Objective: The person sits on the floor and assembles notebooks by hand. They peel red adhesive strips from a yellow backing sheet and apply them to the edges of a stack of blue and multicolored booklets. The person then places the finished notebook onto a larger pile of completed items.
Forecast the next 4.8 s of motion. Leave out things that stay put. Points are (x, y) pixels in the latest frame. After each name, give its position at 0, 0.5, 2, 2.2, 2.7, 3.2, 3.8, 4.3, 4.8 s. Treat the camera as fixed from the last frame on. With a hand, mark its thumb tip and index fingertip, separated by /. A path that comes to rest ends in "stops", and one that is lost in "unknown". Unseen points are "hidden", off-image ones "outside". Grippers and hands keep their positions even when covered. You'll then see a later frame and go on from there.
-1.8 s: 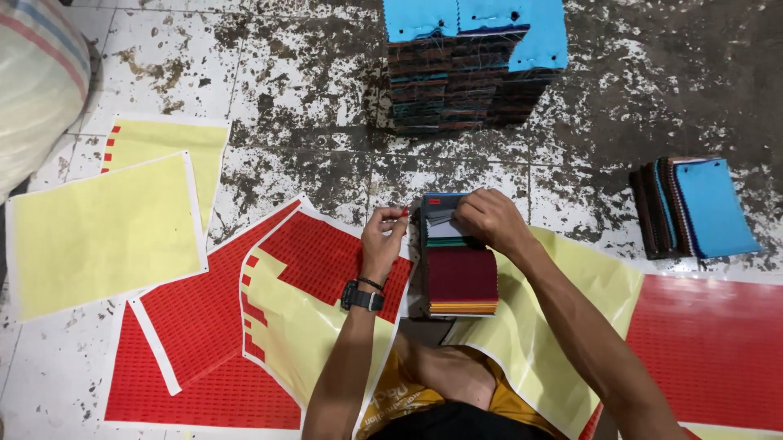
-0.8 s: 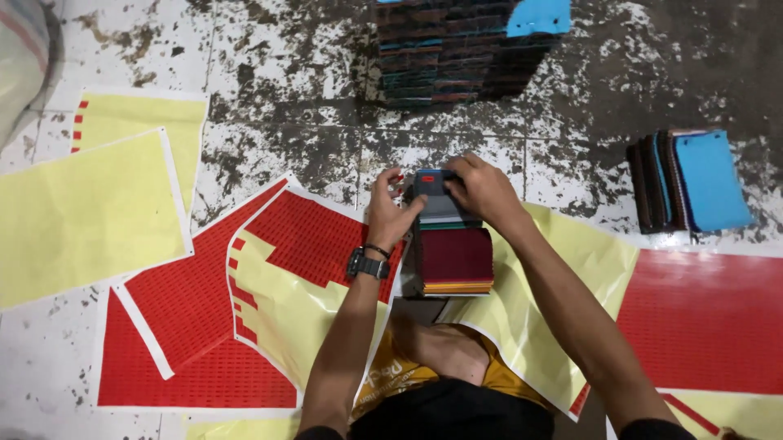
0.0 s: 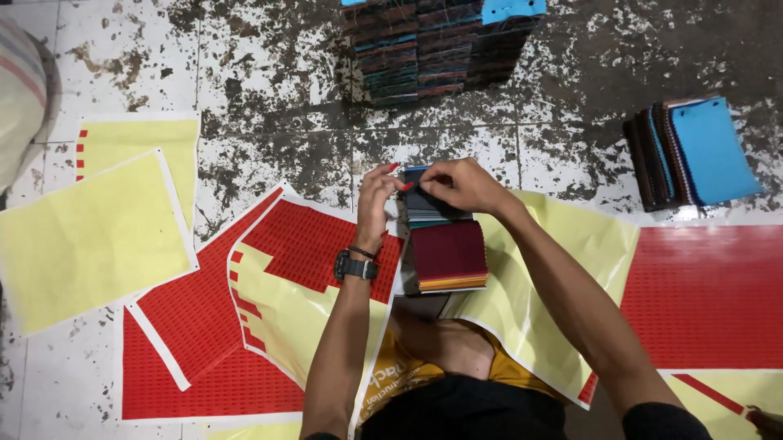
left hand: (390, 182)/(404, 185) (396, 178)/(408, 186) (392, 191)/(390, 159) (401, 197)/(400, 162) (388, 197)/(401, 182) (399, 189)/(412, 180) (385, 194)/(392, 163) (391, 195)/(400, 172) (400, 188)/(414, 179)
right hand: (425, 188)/(420, 184) (420, 191)/(419, 188) (426, 194)/(423, 184) (417, 186)/(414, 178) (424, 183)/(421, 183) (433, 177)/(430, 163) (428, 196)/(427, 185) (421, 181)/(420, 183) (428, 188)/(429, 180)

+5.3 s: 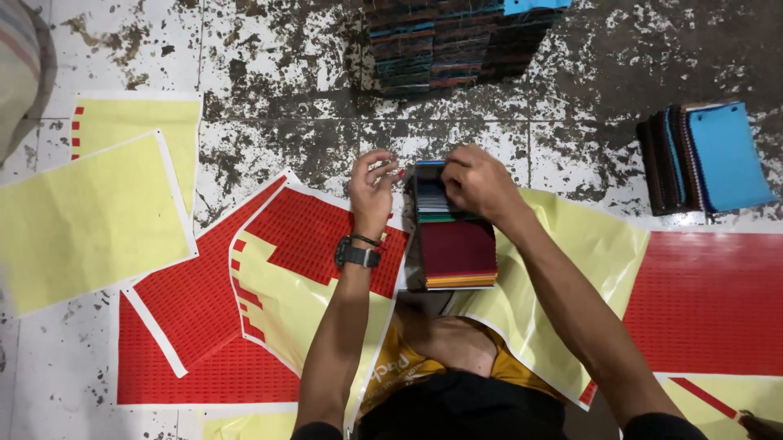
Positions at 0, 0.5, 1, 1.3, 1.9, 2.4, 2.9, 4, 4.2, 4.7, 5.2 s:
left hand: (389, 179)/(388, 156) (404, 182)/(413, 156) (399, 191)/(418, 179) (406, 187)/(422, 179) (399, 167)/(407, 151) (419, 143)/(433, 134) (396, 174)/(404, 167) (396, 182)/(408, 167) (406, 153)/(415, 144) (419, 131)/(438, 135) (395, 161)/(396, 154)
right hand: (448, 178)/(451, 181) (435, 181)/(432, 178) (433, 178)/(432, 178) (443, 176)/(440, 161) (433, 200)/(429, 190) (423, 192)/(417, 189) (434, 178)/(430, 174) (449, 171)/(456, 174) (447, 198)/(448, 190) (430, 191)/(426, 188) (433, 179)/(428, 177)

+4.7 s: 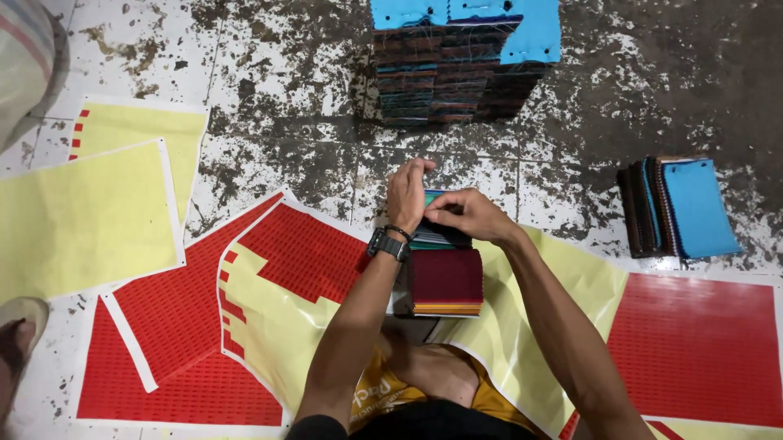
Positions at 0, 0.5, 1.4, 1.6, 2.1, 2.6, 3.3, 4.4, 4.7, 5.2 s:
left hand: (418, 161)/(436, 167) (392, 187)/(394, 181) (419, 202)/(414, 186) (421, 203)/(415, 188) (418, 205)/(415, 192) (421, 214)/(430, 209) (428, 208)/(426, 205) (430, 206)/(423, 198) (434, 232)/(423, 200) (430, 210)/(426, 195)
right hand: (425, 218)/(421, 215) (428, 208)/(424, 205) (426, 209)/(424, 204) (438, 211)/(439, 200) (436, 201)/(434, 200) (444, 242)/(440, 212) (446, 251)/(429, 198) (432, 208)/(427, 184) (427, 195)/(430, 180) (423, 355)/(414, 339)

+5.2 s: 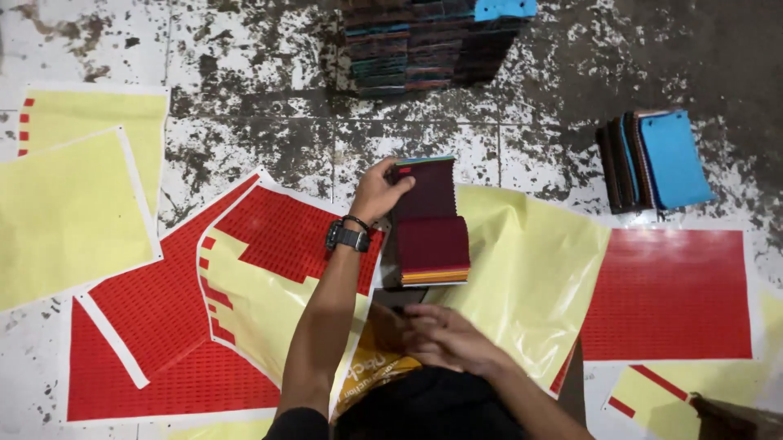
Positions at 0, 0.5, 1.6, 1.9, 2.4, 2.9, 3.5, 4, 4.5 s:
multicolored fabric swatch booklet with blue cover: (429, 222) (436, 244) (440, 240) (423, 210) (426, 210) (429, 217) (429, 221) (452, 213) outside
left hand: (412, 180)/(407, 165) (399, 250)/(423, 231) (414, 239)/(425, 207) (390, 187)/(396, 145) (406, 160)/(393, 142) (414, 185)/(402, 145) (417, 181)/(401, 145) (437, 263)/(416, 215) (523, 61)/(507, 41)
right hand: (415, 325)/(405, 311) (428, 271)/(429, 262) (445, 265)/(436, 242) (438, 206)/(431, 183) (434, 175)/(464, 146) (437, 199)/(447, 172) (429, 193)/(432, 167) (469, 191)/(474, 164) outside

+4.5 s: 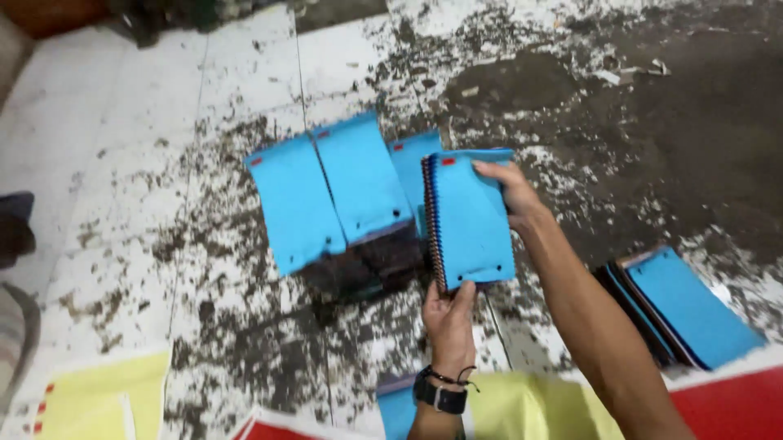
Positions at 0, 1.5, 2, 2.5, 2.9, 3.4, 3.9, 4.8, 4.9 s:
multicolored fabric swatch booklet with blue cover: (471, 220) (427, 174) (433, 220) hidden hidden hidden hidden hidden hidden
second fabric swatch booklet with blue cover: (399, 411) (399, 411) (399, 411) (412, 430) (412, 419) stops
yellow backing sheet with a band of red stickers: (538, 413) (538, 413) (538, 413) (538, 413) outside outside outside outside outside
left hand: (469, 284)/(452, 259) (467, 231)/(455, 197) (365, 382)/(357, 359) (386, 392)/(378, 382) outside outside outside outside outside
right hand: (474, 166)/(461, 160) (408, 123)/(441, 114) (476, 342)/(472, 330) outside/(447, 391) outside outside outside outside outside

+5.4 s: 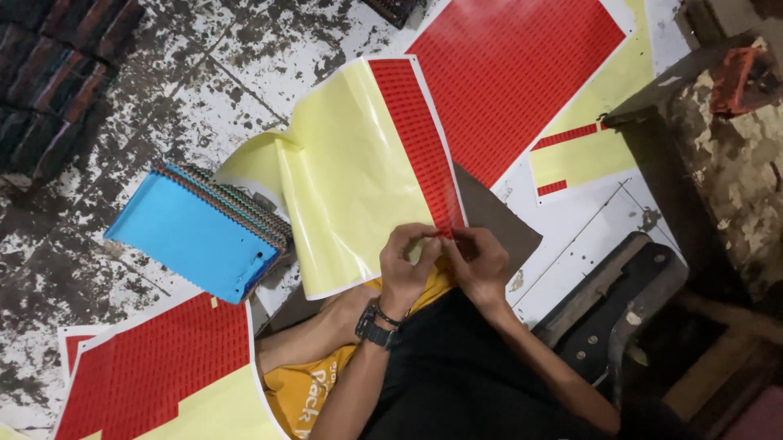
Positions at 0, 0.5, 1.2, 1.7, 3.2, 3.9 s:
small red sticker: hidden (430, 225) (424, 210) (410, 208) (395, 188) (388, 192)
left hand: (435, 238)/(430, 230) (434, 245)/(429, 219) (436, 248)/(417, 210) (430, 240)/(407, 208) (418, 227)/(393, 195) (380, 225)/(381, 198)
right hand: (441, 241)/(455, 234) (448, 242)/(455, 238) (445, 237)/(452, 233) (441, 231)/(453, 229) (440, 228)/(448, 225) (439, 221)/(454, 216)

